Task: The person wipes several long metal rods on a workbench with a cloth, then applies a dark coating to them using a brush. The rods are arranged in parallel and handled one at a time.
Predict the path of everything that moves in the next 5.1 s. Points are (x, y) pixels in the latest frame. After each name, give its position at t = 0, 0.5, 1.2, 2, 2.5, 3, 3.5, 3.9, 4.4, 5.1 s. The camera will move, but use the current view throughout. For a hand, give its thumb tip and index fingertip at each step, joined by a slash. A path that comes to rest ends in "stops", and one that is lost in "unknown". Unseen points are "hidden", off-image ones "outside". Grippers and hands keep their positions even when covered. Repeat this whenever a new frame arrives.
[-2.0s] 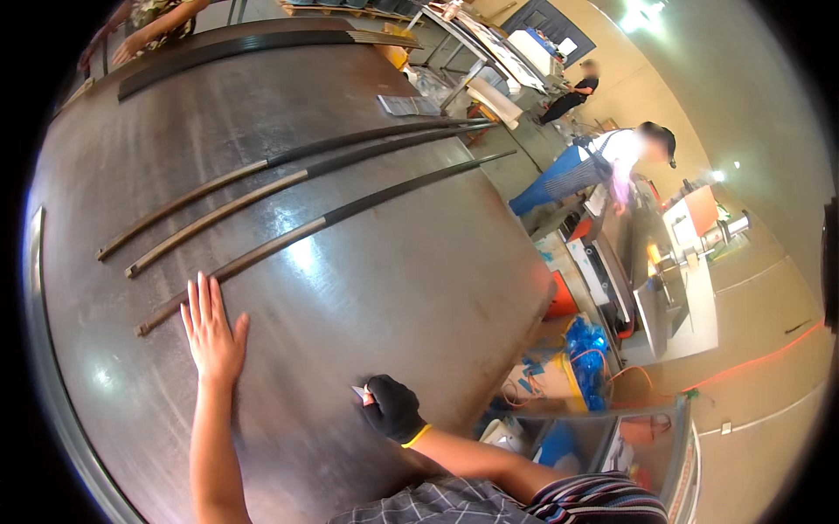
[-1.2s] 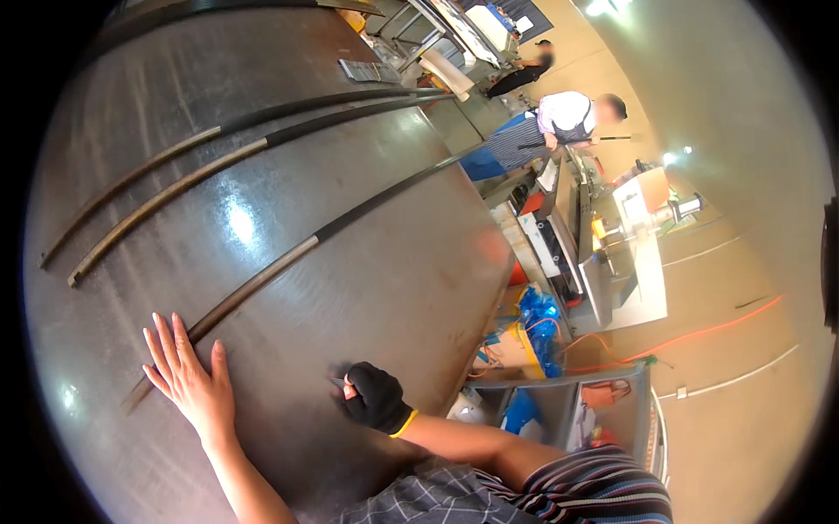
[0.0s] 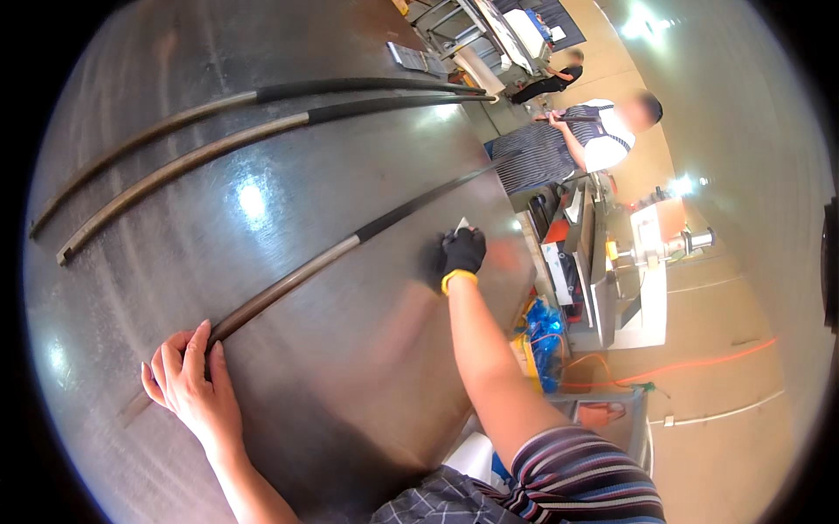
small metal blade: (463, 224) (462, 193) (455, 197) (472, 142) (445, 160) (441, 141) (441, 103) (423, 97) (493, 141) (492, 138)
long metal rod with black sleeve: (362, 236) (351, 233) (350, 231) (361, 203) (367, 117) (360, 83) (364, 65) (372, 73) (394, 63) (387, 95)
left hand: (209, 349)/(202, 330) (210, 361)/(204, 339) (206, 359)/(200, 341) (191, 359)/(190, 356) (166, 265)/(169, 234) (158, 209)/(164, 183) (161, 177)/(170, 153) (159, 216)/(151, 220) (167, 208)/(162, 211) (129, 245)/(129, 257)
right hand: (464, 229)/(459, 233) (469, 192)/(467, 199) (459, 197)/(461, 205) (471, 144)/(468, 149) (453, 166)/(452, 172) (446, 144)/(447, 150) (443, 108)/(439, 114) (430, 98)/(432, 98) (498, 141)/(492, 143) (497, 137)/(495, 141)

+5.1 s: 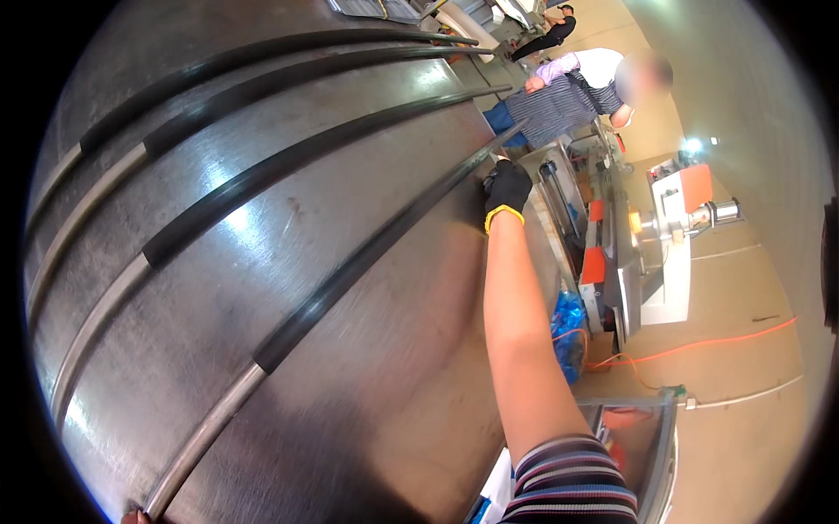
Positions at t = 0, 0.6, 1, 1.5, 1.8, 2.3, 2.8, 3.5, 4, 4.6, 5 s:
small metal blade: (496, 159) (488, 177) (476, 174) (497, 211) (520, 216) (448, 350) (437, 465) (437, 470) (442, 476) (531, 325) (527, 264)
long metal rod with black sleeve: (266, 359) (262, 388) (285, 438) (404, 523) outside outside outside stops
long metal rod with black sleeve: (155, 252) (155, 252) (155, 252) (155, 252) (155, 252) (155, 252) (155, 252) (350, 506) (392, 521) outside outside
left hand: (142, 508)/(148, 511) outside outside outside outside outside outside outside outside outside outside
right hand: (503, 156)/(500, 163) (496, 178)/(491, 182) (477, 188)/(470, 181) (507, 216)/(501, 208) (530, 219)/(526, 210) (462, 353)/(455, 343) (451, 460)/(441, 454) (450, 471)/(441, 465) (457, 475)/(450, 469) (536, 330)/(530, 322) (510, 276)/(521, 269)

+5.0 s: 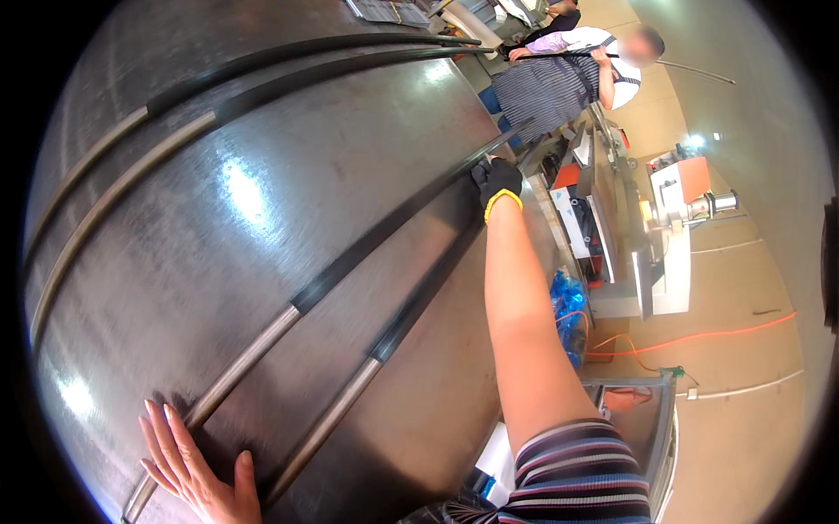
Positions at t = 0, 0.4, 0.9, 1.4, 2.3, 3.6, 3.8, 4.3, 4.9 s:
small metal blade: (489, 159) (496, 161) (497, 160) (492, 162) (466, 191) (425, 202) (419, 197) (486, 176) (495, 176)
long metal rod with black sleeve: (302, 303) (303, 306) (303, 312) (303, 318) (300, 323) (339, 350) (344, 345) (337, 335) (341, 338)
left hand: (247, 446)/(170, 403) (275, 469)/(182, 421) unknown
right hand: (474, 167)/(485, 166) (476, 168)/(488, 168) (488, 164)/(493, 163) (502, 164)/(497, 159) (474, 192)/(468, 189) (436, 210)/(435, 194) (432, 207)/(432, 191) (494, 182)/(488, 180) (504, 178)/(496, 178)

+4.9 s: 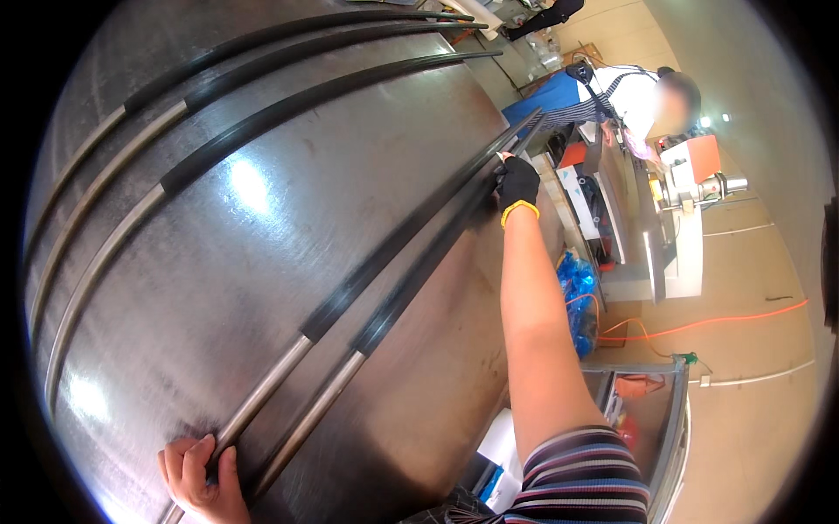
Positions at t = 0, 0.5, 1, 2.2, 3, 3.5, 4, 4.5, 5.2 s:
small metal blade: (501, 156) (503, 155) (499, 162) (495, 168) (471, 121) (441, 132) (403, 234) (350, 164) (448, 130)
long metal rod with black sleeve: (312, 331) (314, 333) (314, 335) (318, 341) (298, 369) (307, 334) (282, 357) stops
long metal rod with black sleeve: (170, 185) (170, 185) (170, 185) (170, 185) (170, 185) (170, 185) (170, 185) (184, 243) (183, 238)
left hand: (224, 449)/(210, 447) (226, 451)/(207, 450) (222, 454)/(206, 455) (231, 459)/(215, 467) (211, 477)/(193, 469) (214, 455)/(199, 448) (121, 421)/(87, 394) (142, 406)/(95, 342) (112, 380)/(95, 349)
right hand: (510, 157)/(502, 159) (509, 152)/(498, 155) (505, 161)/(499, 158) (505, 163)/(500, 170) (479, 123)/(473, 120) (451, 135)/(443, 128) (418, 236)/(400, 228) (362, 163)/(349, 159) (457, 131)/(453, 122)

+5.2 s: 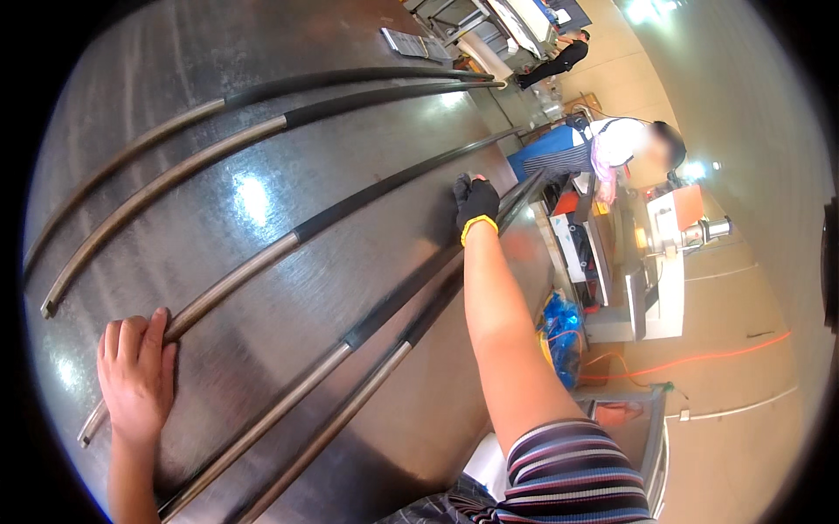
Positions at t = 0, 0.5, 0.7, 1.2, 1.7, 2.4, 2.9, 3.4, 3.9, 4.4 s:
small metal blade: (469, 177) (467, 165) (470, 165) (468, 163) (433, 196) (434, 238) (434, 236) (440, 172) (445, 171) (430, 175)
long metal rod with black sleeve: (302, 233) (291, 221) (292, 221) (290, 216) (295, 228) (306, 245) (300, 237) (303, 234) (304, 235) hidden
left hand: (164, 352)/(156, 318) (149, 344)/(139, 316) (146, 341)/(136, 315) (141, 334)/(134, 315) (161, 379)/(158, 345) (241, 453)/(190, 376) (213, 443)/(171, 351) (218, 433)/(169, 352) (222, 426)/(174, 354) unknown
right hand: (477, 179)/(474, 170) (474, 168)/(468, 162) (476, 168)/(470, 162) (475, 166)/(469, 161) (443, 199)/(436, 198) (435, 236)/(434, 232) (438, 232)/(435, 228) (451, 174)/(444, 175) (453, 173)/(449, 175) (438, 176)/(434, 176)

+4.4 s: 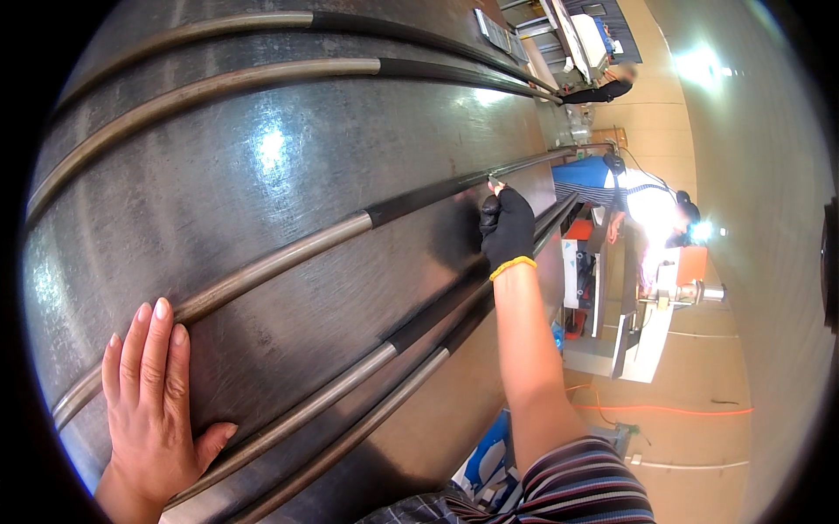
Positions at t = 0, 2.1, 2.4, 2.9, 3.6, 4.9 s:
small metal blade: (492, 182) (393, 225) (474, 297) (502, 203) (497, 207) (489, 207)
long metal rod with black sleeve: hidden (286, 220) (302, 202) (279, 201) (349, 213) (347, 214)
right hand: (500, 185)/(495, 184) (410, 234)/(397, 235) (484, 304)/(474, 296) (511, 210)/(500, 202) (504, 215)/(497, 207) (497, 214)/(489, 210)

